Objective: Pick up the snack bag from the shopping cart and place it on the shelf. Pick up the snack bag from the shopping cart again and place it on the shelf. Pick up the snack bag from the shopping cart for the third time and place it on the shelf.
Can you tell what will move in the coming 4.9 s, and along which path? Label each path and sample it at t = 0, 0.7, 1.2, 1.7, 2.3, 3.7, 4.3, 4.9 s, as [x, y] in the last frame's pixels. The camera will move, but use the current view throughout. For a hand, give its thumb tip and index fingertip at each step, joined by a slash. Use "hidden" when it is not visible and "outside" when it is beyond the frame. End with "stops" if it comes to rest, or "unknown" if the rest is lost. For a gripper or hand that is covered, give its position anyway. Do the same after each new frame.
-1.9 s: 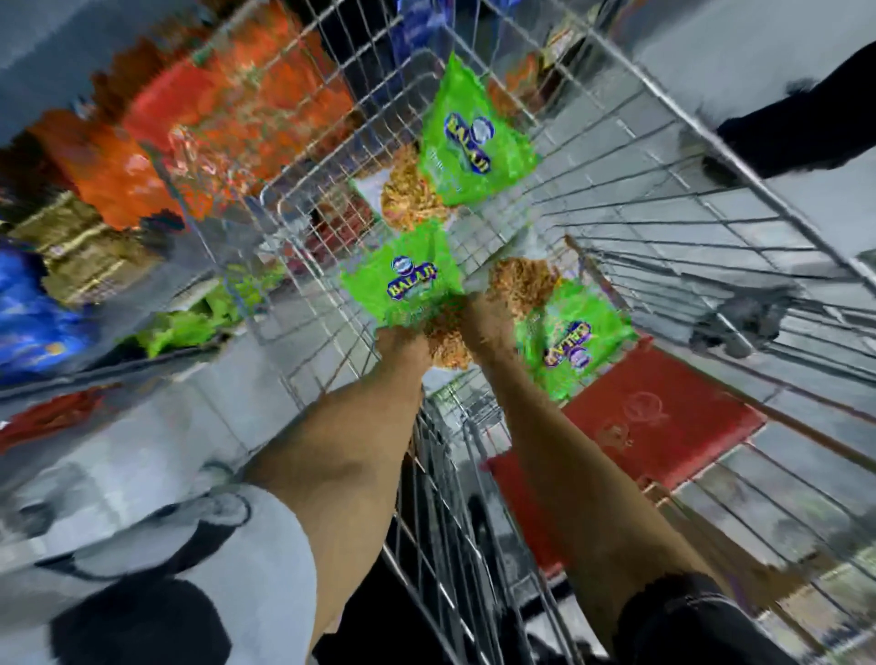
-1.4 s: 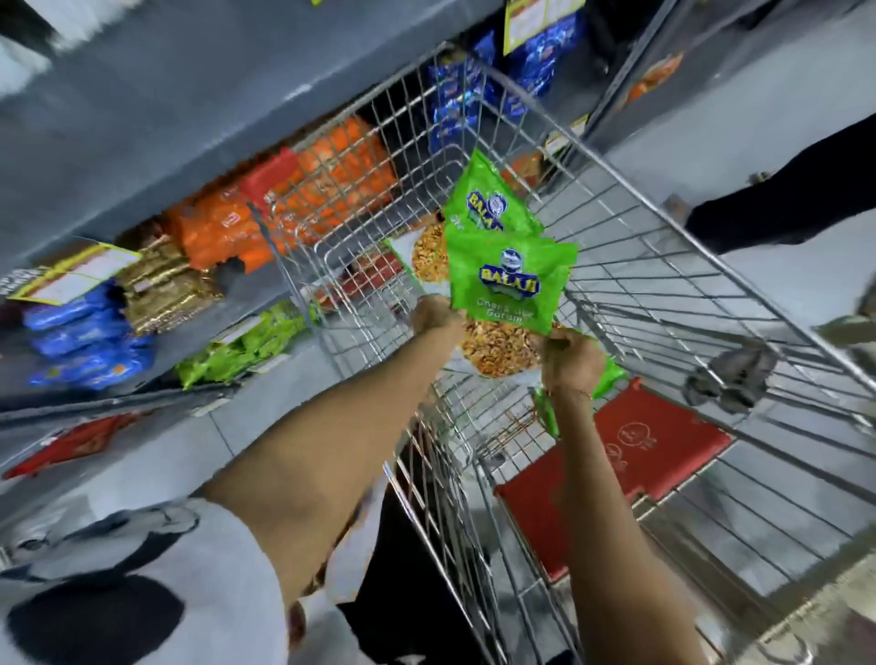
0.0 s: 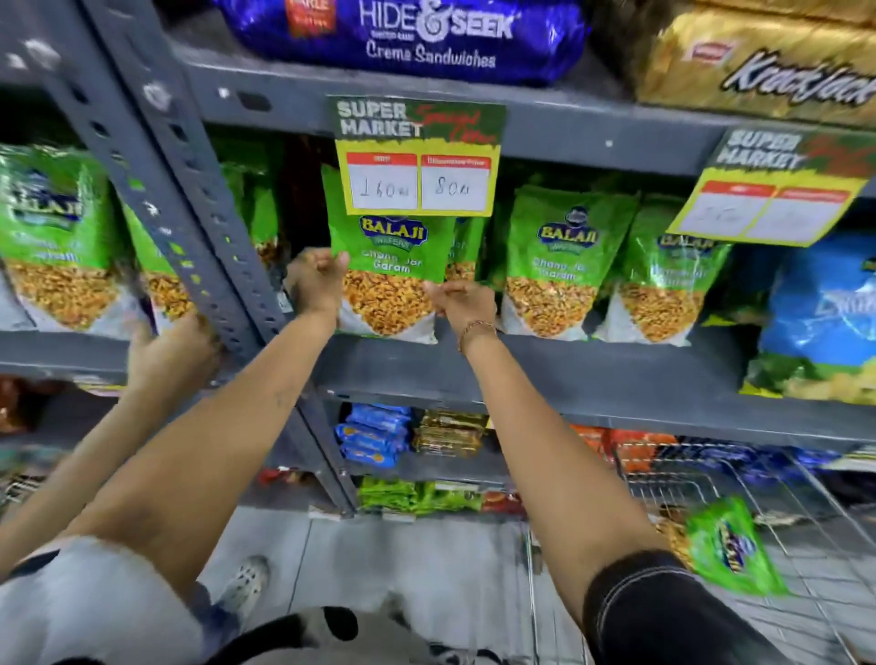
green Balaji snack bag: [714, 546] [714, 546] [714, 546] [705, 545] [741, 545] [504, 281] stops
left hand: [345, 257]/[335, 263] [588, 364]/[577, 370] [695, 519]/[693, 518] [669, 529]/[664, 527] [704, 514]/[693, 506] [472, 281]/[452, 274] [618, 393]/[601, 401] [706, 655]/[690, 655]
right hand: [419, 283]/[434, 295] [630, 400]/[628, 402] [740, 577]/[746, 595] [709, 561]/[698, 574] [755, 578]/[756, 595] [536, 274]/[554, 309] [657, 413]/[652, 419] outside

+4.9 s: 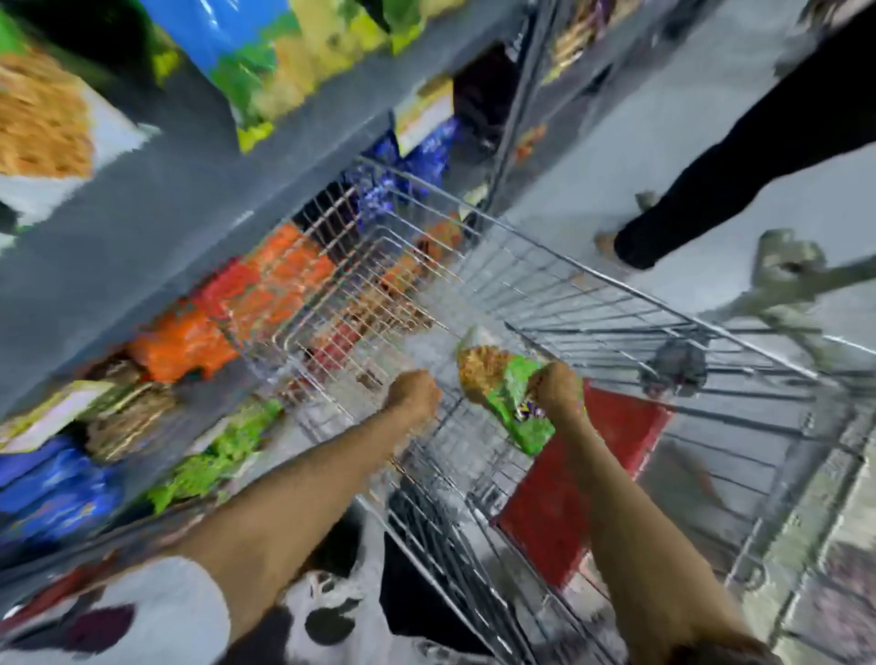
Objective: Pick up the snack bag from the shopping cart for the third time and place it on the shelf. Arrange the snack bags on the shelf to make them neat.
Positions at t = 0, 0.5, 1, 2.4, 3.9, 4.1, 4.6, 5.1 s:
green Balaji snack bag: [506, 389] [519, 388] [497, 363] outside outside outside outside outside
left hand: [431, 391]/[427, 399] [515, 347]/[513, 351] [469, 333]/[469, 342] outside [59, 223]/outside [85, 242]/[5, 211] [90, 245]/[39, 232] [76, 244]/[6, 223]

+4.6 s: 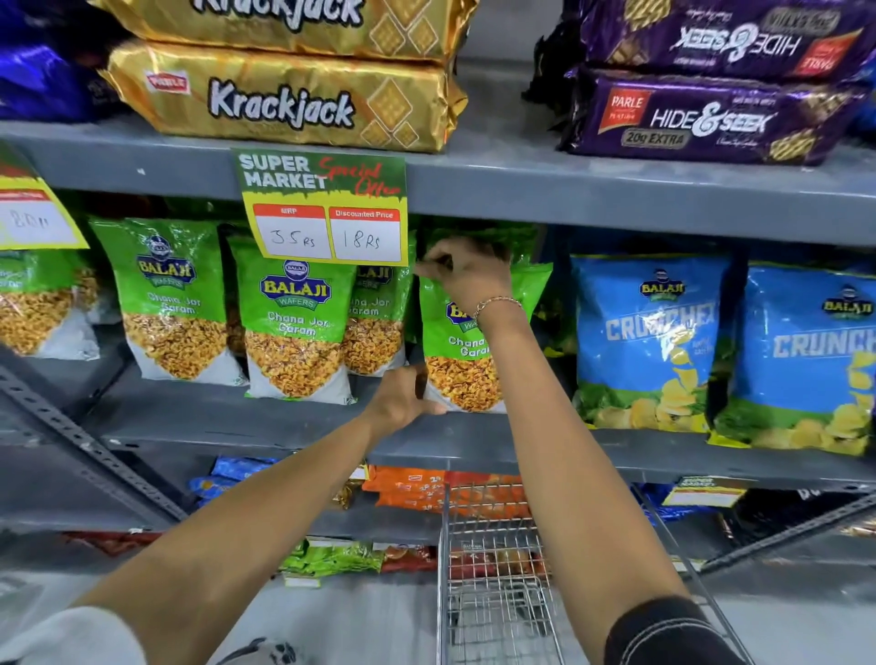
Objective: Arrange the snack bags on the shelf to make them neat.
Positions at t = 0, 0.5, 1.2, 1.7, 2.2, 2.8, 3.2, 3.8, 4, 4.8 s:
green Balaji snack bag: [297, 318] [297, 318] [297, 318] [297, 318] [301, 316] [328, 327] [357, 332] [345, 329] stops
left hand: [450, 412]/[432, 385] [448, 409]/[427, 373] [535, 264]/[531, 259] [525, 284]/[522, 285] [265, 358]/[242, 353] [286, 393]/[261, 369] [327, 399]/[300, 379] [322, 405]/[287, 392] [323, 401]/[293, 386] [326, 265]/[344, 249]
right hand: [413, 262]/[425, 261] [424, 248]/[436, 237] [501, 406]/[513, 383] [537, 396]/[529, 392] [315, 381]/[338, 375] [331, 393]/[354, 384] [371, 397]/[384, 398] [295, 251]/[309, 253] [310, 248]/[315, 253] [357, 409]/[401, 371]

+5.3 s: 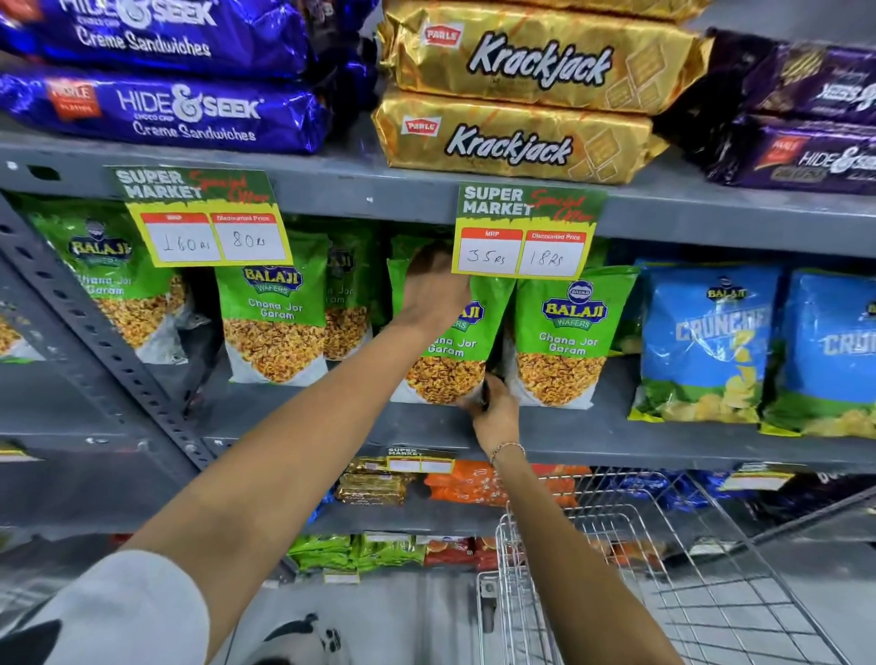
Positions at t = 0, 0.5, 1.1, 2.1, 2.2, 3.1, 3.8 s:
green Balaji snack bag: [275, 307] [275, 307] [276, 307] [298, 315] [298, 315] [299, 318] [293, 324]
left hand: [453, 269]/[461, 267] [311, 333]/[304, 339] [263, 376]/[235, 358] [287, 387]/[259, 378] [286, 387]/[257, 376] [309, 263]/[309, 276] [303, 342]/[286, 294]
right hand: [474, 403]/[481, 373] [361, 386]/[367, 375] [293, 375]/[313, 364] [268, 263]/[275, 267] [269, 256]/[274, 251] [332, 384]/[364, 357] [385, 388]/[412, 356]

